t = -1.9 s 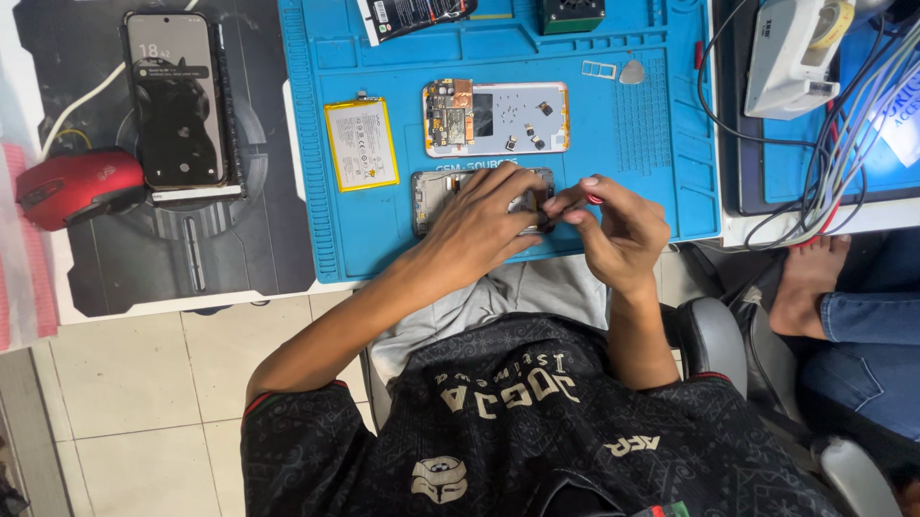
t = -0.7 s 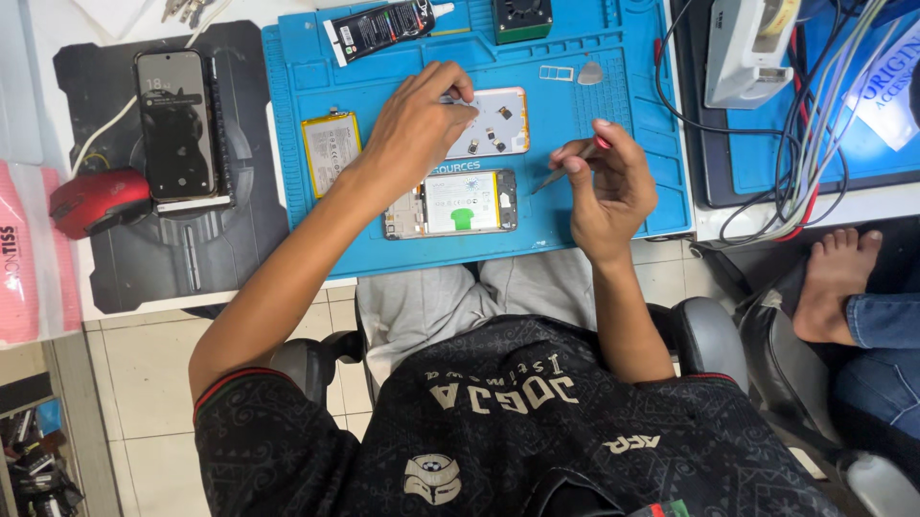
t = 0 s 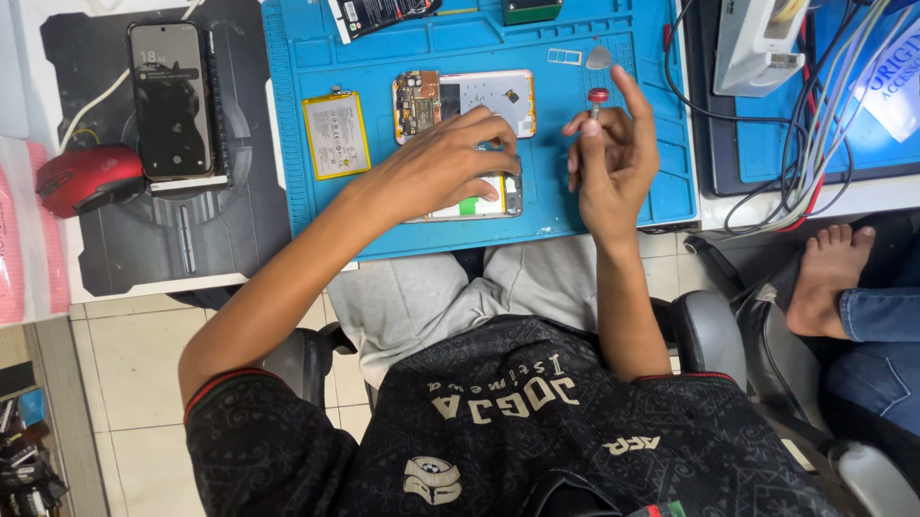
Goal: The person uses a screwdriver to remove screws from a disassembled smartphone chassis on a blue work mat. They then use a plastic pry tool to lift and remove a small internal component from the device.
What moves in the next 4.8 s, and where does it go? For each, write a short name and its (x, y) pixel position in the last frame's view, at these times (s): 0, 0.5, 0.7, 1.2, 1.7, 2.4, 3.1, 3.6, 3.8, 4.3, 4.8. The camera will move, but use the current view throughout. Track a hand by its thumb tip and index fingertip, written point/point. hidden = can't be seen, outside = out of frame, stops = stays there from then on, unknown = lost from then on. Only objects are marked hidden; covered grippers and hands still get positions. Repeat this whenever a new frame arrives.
red-capped precision screwdriver: (592, 126) (571, 140) (573, 133) (567, 125) (570, 121) (566, 126) (564, 111) (551, 102) stops
gray plastic pry pick: (599, 57) (599, 57) (599, 57) (599, 57) (599, 57) (599, 57) (599, 57) (599, 57) (605, 47) (605, 47) (608, 25)
left hand: (490, 204)/(512, 178) (496, 201)/(537, 155) (502, 194)/(531, 161) (519, 184)/(532, 165) (522, 178)/(529, 162) (511, 157)/(510, 159) (488, 218)/(472, 154) (483, 221)/(465, 154) stops
right hand: (587, 121)/(614, 69) (562, 132)/(552, 111) (563, 132)/(557, 111) (560, 133)/(560, 109) (563, 130)/(563, 109) (559, 128)/(558, 101) (587, 121)/(577, 95) (627, 72)/(626, 43) (626, 70)/(626, 44) (624, 64)/(627, 40) (621, 44)/(628, 29)

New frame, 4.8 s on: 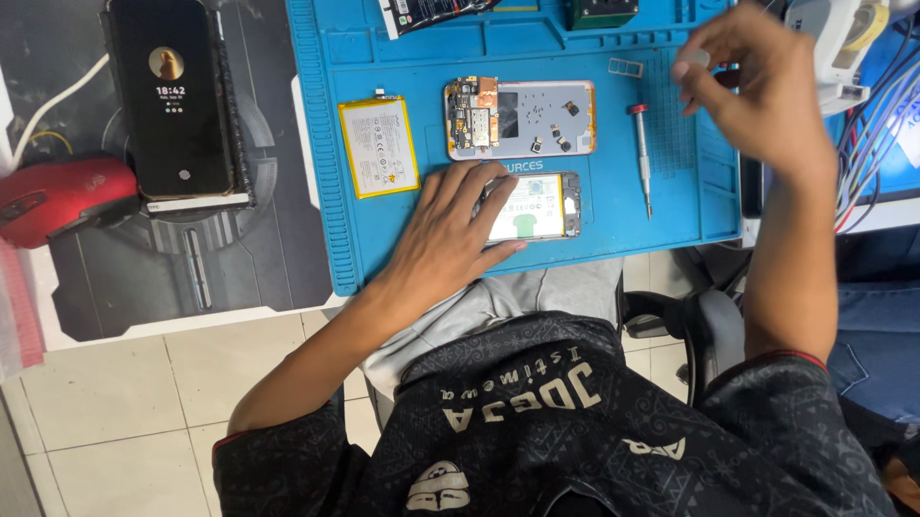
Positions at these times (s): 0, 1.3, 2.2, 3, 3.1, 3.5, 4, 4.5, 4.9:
gray plastic pry pick: (696, 60) (573, 195) (579, 198) (574, 209) (573, 208) (574, 210) (574, 209) (562, 199) (557, 196)
right hand: (681, 70)/(692, 55) (604, 201)/(577, 199) (586, 214)/(575, 185) (585, 221)/(582, 203) (584, 221)/(578, 204) (583, 221)/(576, 204) (584, 222)/(578, 203) (581, 222)/(568, 207) (598, 207)/(558, 197)

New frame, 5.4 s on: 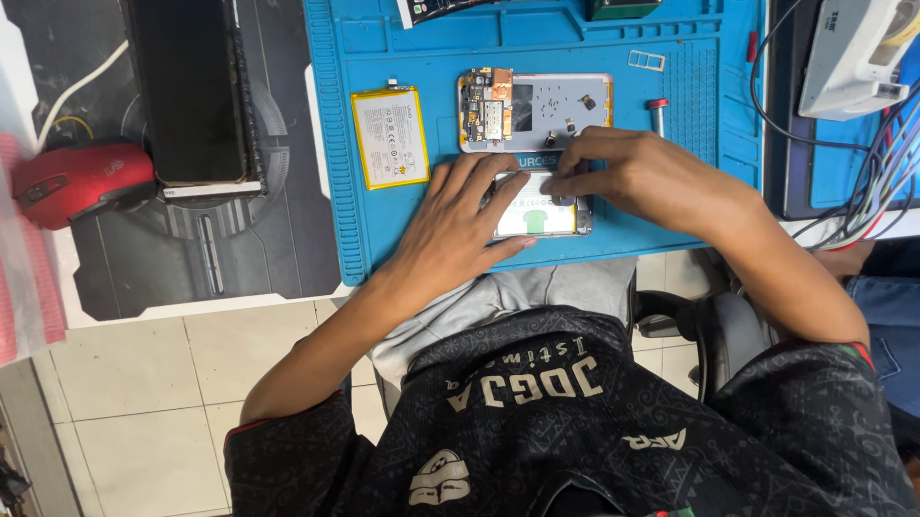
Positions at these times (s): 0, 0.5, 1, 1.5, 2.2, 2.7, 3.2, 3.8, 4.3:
small black phone speaker module: (584, 213) (584, 213) (584, 213) (584, 213) (584, 213) (584, 213) (584, 213) (593, 183) (599, 184)
left hand: (529, 246)/(519, 176) (529, 246)/(519, 177) (528, 246)/(518, 177) (531, 250)/(548, 208) (532, 247)/(546, 206) (532, 240)/(545, 205) (529, 229)/(537, 194) (541, 219)/(545, 183) (537, 206)/(542, 181)
right hand: (599, 193)/(546, 190) (610, 203)/(560, 202) (590, 197)/(546, 192) (587, 238)/(579, 168) (585, 226)/(578, 188) (584, 234)/(582, 186) (574, 220)/(582, 179) (584, 211)/(591, 182) (592, 202)/(604, 178)

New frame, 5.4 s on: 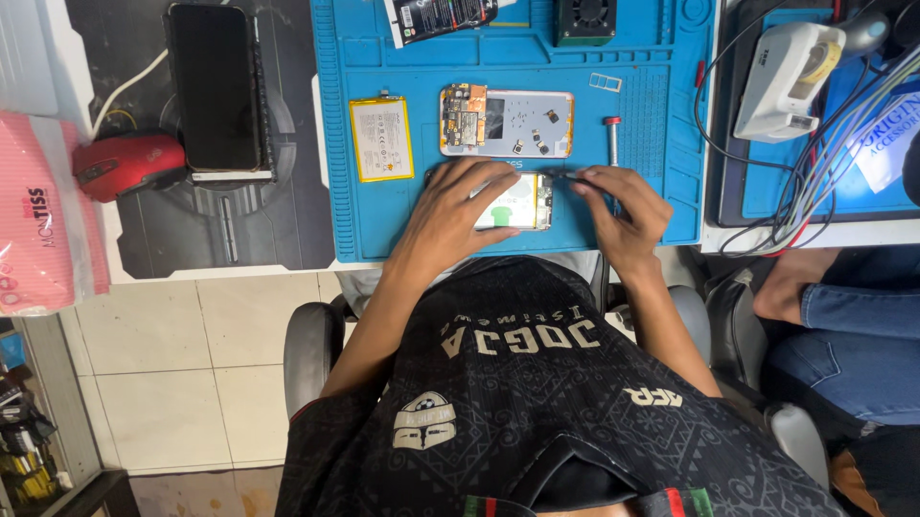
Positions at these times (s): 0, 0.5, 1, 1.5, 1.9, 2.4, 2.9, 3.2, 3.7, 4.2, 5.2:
small black phone speaker module: (571, 177) (587, 117) (589, 110) (587, 113) (586, 131) (574, 119) (580, 113) stops
left hand: (510, 232)/(512, 179) (512, 236)/(514, 177) (504, 240)/(526, 170) (511, 233)/(519, 176) (529, 201)/(531, 160) (529, 194)/(525, 172) (531, 190)/(523, 171) (527, 193)/(520, 172) (526, 198)/(515, 174) (527, 199)/(511, 178) (526, 195)/(507, 176)
right hand: (578, 183)/(588, 177) (595, 134)/(608, 128) (609, 113)/(623, 108) (614, 94)/(614, 90) (596, 101)/(606, 97) (576, 96)/(578, 78) (543, 191)/(538, 154) (540, 194)/(536, 165) (540, 183)/(535, 166) (536, 193)/(535, 168) (538, 185)/(533, 178)

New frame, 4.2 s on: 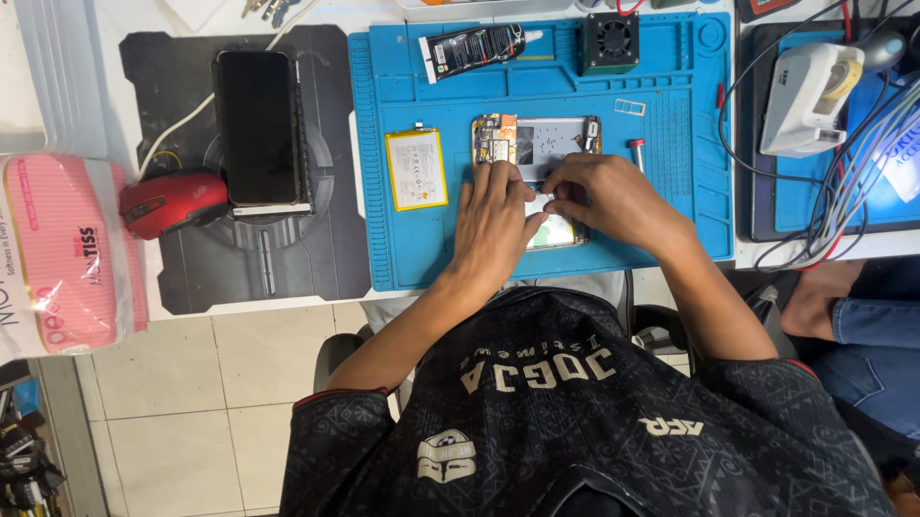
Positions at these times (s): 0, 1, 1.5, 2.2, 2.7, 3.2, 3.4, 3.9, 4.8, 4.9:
left hand: (543, 218)/(526, 199) (541, 215)/(522, 197) (534, 220)/(521, 199) (536, 209)/(523, 193) (536, 210)/(524, 193) (532, 212)/(528, 193) (531, 216)/(527, 192) (532, 220)/(524, 200) (513, 255)/(518, 189) (513, 256)/(519, 189)
right hand: (552, 212)/(549, 189) (553, 205)/(548, 198) (549, 206)/(543, 197) (558, 202)/(561, 190) (551, 211)/(562, 197) (549, 211)/(552, 197) (546, 216)/(552, 199) (547, 218)/(553, 200) (645, 178)/(650, 166) (639, 178)/(644, 169)

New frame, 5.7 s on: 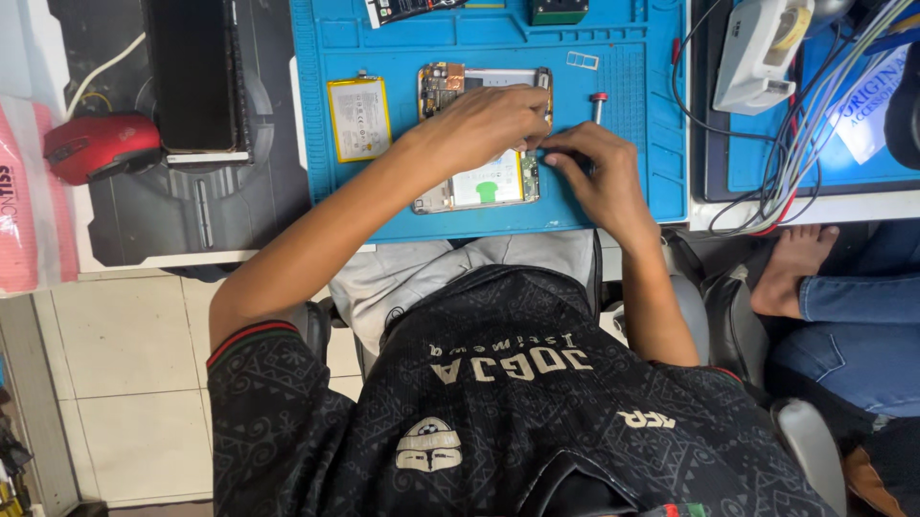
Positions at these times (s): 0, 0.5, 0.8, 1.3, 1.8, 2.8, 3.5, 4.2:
gray plastic pry pick: hidden hidden hidden hidden hidden (535, 151) (547, 146) (546, 134)
left hand: (520, 142)/(522, 142) (527, 148)/(528, 145) (529, 148)/(525, 145) (531, 142)/(524, 143) (511, 137)/(522, 140) (505, 155)/(510, 151) (515, 141)/(528, 142) (508, 173)/(512, 142)
right hand: (547, 159)/(544, 142) (544, 167)/(543, 155) (544, 167)/(539, 155) (541, 165)/(540, 152) (542, 160)/(535, 148) (539, 161)/(539, 143) (552, 151)/(544, 133) (547, 144)/(541, 124)

